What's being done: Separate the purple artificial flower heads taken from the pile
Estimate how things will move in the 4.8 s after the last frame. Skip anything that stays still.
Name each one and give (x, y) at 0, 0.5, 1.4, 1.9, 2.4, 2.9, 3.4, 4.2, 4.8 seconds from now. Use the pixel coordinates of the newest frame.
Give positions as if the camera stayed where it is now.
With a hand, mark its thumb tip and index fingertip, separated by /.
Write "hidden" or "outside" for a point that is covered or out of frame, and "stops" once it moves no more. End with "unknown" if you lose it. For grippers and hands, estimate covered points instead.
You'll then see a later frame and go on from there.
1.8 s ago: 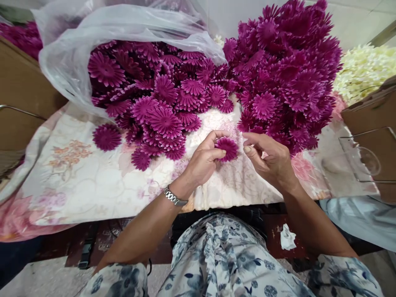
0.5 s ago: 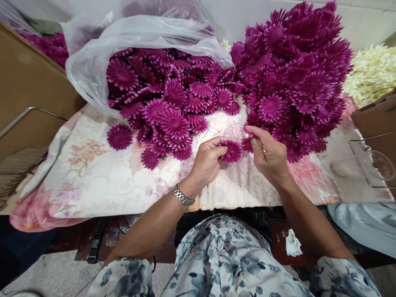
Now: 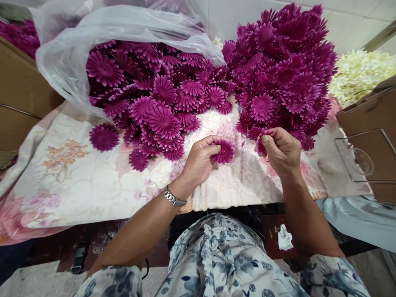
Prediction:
purple flower head: (264, 143) (290, 137) hidden hidden hidden hidden hidden hidden hidden
left hand: (223, 149)/(227, 141) (226, 150)/(230, 140) (226, 150)/(231, 144) (227, 148)/(232, 142) (225, 146)/(229, 142) (234, 152)/(235, 148) (228, 152)/(230, 146) (230, 155)/(230, 145) (231, 151)/(228, 147)
right hand: (262, 135)/(261, 140) (280, 132)/(288, 119) (238, 146)/(228, 135) (229, 149)/(233, 141) (238, 145)/(232, 137) (237, 149)/(230, 136) (234, 148)/(236, 150) (236, 149)/(233, 150) (233, 150)/(233, 149)

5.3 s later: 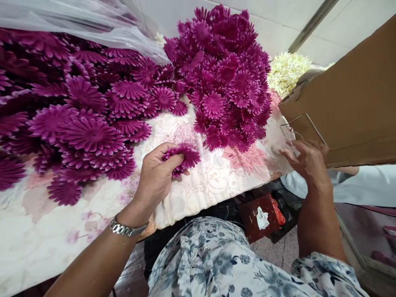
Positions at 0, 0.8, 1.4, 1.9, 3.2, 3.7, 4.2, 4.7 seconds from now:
stack of purple flower heads: (183, 158) (180, 159) (180, 158) (180, 156) (179, 159) (173, 158) (162, 158) (178, 156)
left hand: (188, 155)/(182, 152) (183, 156)/(179, 154) (183, 156)/(180, 155) (179, 152)/(175, 152) (185, 154)/(180, 153) (175, 149)/(171, 151) (168, 155)/(168, 146) (183, 150)/(178, 158)
right hand: (282, 150)/(286, 146) (247, 149)/(248, 144) (184, 152)/(190, 153) (186, 151)/(187, 147) (193, 150)/(182, 148) (190, 149)/(189, 149) (192, 142)/(197, 147) (184, 150)/(195, 158)

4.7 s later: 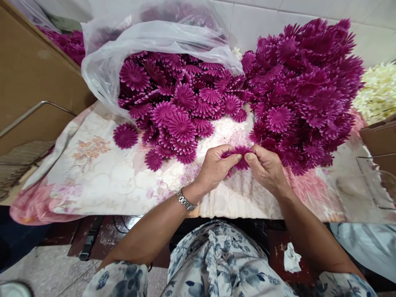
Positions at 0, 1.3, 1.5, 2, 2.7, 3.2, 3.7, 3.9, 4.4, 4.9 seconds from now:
stack of purple flower heads: (238, 158) (242, 158) (241, 161) (235, 164) (238, 158) (239, 160) (241, 160) (239, 166) (235, 163) (240, 164)
purple flower head: (251, 157) (289, 146) hidden hidden hidden hidden hidden hidden hidden hidden
purple flower head: hidden hidden hidden (254, 158) (262, 156) (265, 157) (293, 151) hidden hidden hidden
left hand: (245, 154)/(237, 160) (247, 155)/(239, 160) (248, 154)/(238, 166) (247, 151)/(242, 165) (243, 158)/(240, 159) (239, 164)/(238, 165) (244, 161)/(239, 163) (248, 163)/(246, 165) (238, 152)/(241, 149) (244, 156)/(244, 154)
right hand: (246, 155)/(252, 165) (278, 146)/(280, 135) (243, 160)/(246, 155) (256, 151)/(259, 165) (244, 159)/(251, 143) (256, 156)/(256, 157) (284, 148)/(284, 135) (250, 159)/(249, 158) (296, 142)/(298, 144) (244, 156)/(245, 153)

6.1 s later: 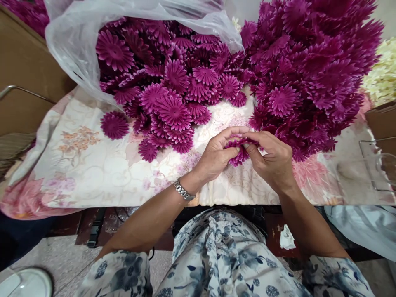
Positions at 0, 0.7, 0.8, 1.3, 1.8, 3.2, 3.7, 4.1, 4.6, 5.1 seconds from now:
stack of purple flower heads: (239, 151) (237, 149) (233, 149) (235, 147) (246, 156) (246, 156) (250, 151) (249, 154) (246, 152) (236, 161)
purple flower head: hidden (253, 144) (256, 146) (288, 145) hidden hidden hidden hidden hidden hidden
left hand: (244, 152)/(249, 131) (241, 140)/(240, 139) (240, 140)/(238, 138) (243, 140)/(241, 137) (254, 151)/(248, 153) (250, 147)/(249, 142) (252, 151)/(246, 155) (253, 152)/(246, 155) (248, 152)/(238, 158) (252, 149)/(245, 156)
right hand: (249, 143)/(240, 137) (258, 140)/(252, 135) (259, 140)/(257, 138) (286, 141)/(288, 159) (250, 153)/(264, 166) (249, 152)/(248, 154) (257, 149)/(258, 158) (255, 153)/(252, 155) (259, 154)/(250, 140) (262, 156)/(252, 154)

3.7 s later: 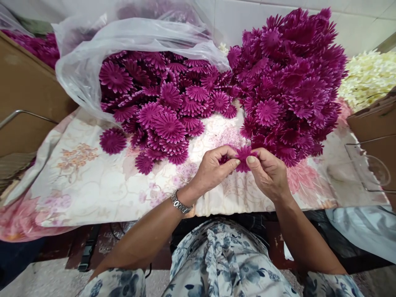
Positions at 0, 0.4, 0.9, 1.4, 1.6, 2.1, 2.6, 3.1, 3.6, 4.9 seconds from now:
stack of purple flower heads: (240, 159) (239, 163) (237, 161) (227, 170) (229, 168) (228, 166) (228, 165) (229, 163) (228, 162) (236, 161)
purple flower head: hidden hidden hidden (244, 169) (244, 169) (287, 149) (270, 153) hidden hidden hidden
left hand: (242, 160)/(237, 163) (242, 161)/(237, 163) (238, 161)/(230, 167) (241, 158)/(236, 164) (242, 164)/(237, 166) (238, 157)/(230, 161) (240, 158)/(239, 150) (235, 159)/(236, 137) (228, 149)/(236, 131) (245, 159)/(235, 163)
right hand: (246, 157)/(249, 165) (245, 161)/(243, 163) (249, 162)/(239, 149) (251, 164)/(242, 163) (251, 164)/(239, 161) (286, 149)/(281, 144) (275, 152)/(271, 144) (242, 161)/(244, 156) (234, 158)/(232, 157) (248, 150)/(250, 164)

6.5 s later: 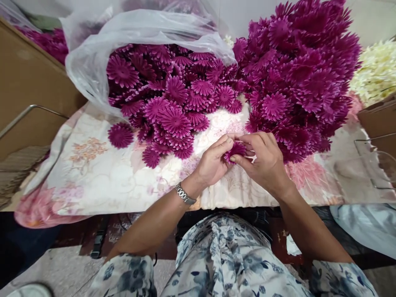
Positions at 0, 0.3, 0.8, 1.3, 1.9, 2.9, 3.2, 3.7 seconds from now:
purple flower head: hidden hidden hidden hidden (315, 135) (280, 137) hidden hidden
left hand: (235, 139)/(244, 137) (239, 146)/(247, 140) (239, 143)/(245, 134) (244, 148)/(241, 146) (237, 141)/(238, 143) (238, 140)/(241, 143) (240, 155)/(239, 144) (243, 151)/(239, 145)
right hand: (234, 154)/(240, 141) (240, 149)/(240, 146) (249, 145)/(238, 138) (248, 147)/(240, 140) (300, 129)/(301, 116) (287, 135)/(283, 126) (316, 127)/(329, 111) (236, 155)/(240, 149)

